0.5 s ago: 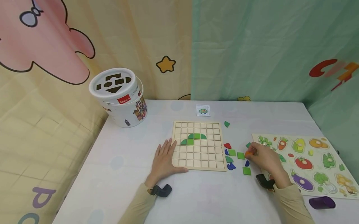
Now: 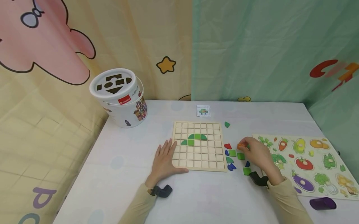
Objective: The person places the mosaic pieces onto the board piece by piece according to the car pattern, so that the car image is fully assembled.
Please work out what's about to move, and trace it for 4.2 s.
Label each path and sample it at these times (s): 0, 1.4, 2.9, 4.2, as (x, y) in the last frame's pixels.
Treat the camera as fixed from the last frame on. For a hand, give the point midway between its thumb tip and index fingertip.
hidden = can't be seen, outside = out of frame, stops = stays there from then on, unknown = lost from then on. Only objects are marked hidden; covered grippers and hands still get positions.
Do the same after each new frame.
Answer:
orange square tile: (241, 146) (198, 142) stops
right hand: (239, 148) (197, 143) (197, 143) (228, 146)

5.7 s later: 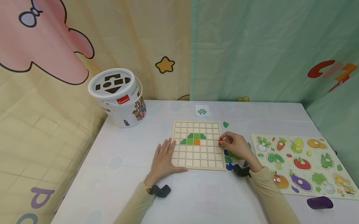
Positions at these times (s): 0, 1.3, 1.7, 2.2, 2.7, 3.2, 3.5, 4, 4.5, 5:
red curved tile: (222, 139) (204, 140) stops
right hand: (219, 142) (204, 142) (203, 142) (203, 144) (203, 145) (223, 137) (235, 141) (249, 146) (247, 147) (244, 144)

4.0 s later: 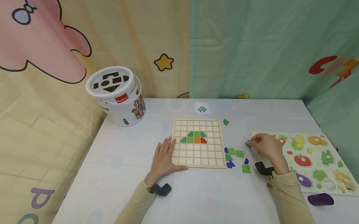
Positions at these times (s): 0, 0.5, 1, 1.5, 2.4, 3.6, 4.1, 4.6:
dark green quarter-circle tile: (248, 144) (247, 142) (244, 140) (223, 138) (210, 141) stops
right hand: (249, 144) (247, 145) (244, 142) (224, 140) (210, 140) (227, 121) (227, 124) (228, 124)

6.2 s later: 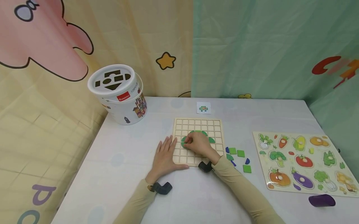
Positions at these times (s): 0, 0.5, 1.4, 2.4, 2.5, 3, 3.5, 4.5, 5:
light green square tile: (233, 151) (233, 151) (233, 151) (211, 147) (206, 149) (195, 148) (191, 146) stops
right hand: (183, 146) (192, 144) (232, 151) (211, 149) (207, 150) (194, 148) (190, 146) (203, 148) (233, 148)

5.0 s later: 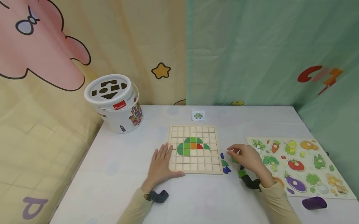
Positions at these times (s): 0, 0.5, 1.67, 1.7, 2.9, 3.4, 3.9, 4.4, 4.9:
light green square tile: (234, 159) (236, 159) (230, 151) (229, 150) (193, 152) stops
right hand: (227, 153) (237, 161) (231, 151) (230, 150) (194, 153) (194, 152) (195, 153) (214, 153) (237, 167)

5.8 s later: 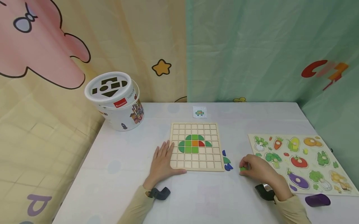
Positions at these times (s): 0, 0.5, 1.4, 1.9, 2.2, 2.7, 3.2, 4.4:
light green square tile: (243, 169) (244, 171) (223, 156) (203, 149) stops
right hand: (240, 173) (243, 174) (222, 158) (204, 150) (202, 149) (202, 150) (202, 150) (228, 153)

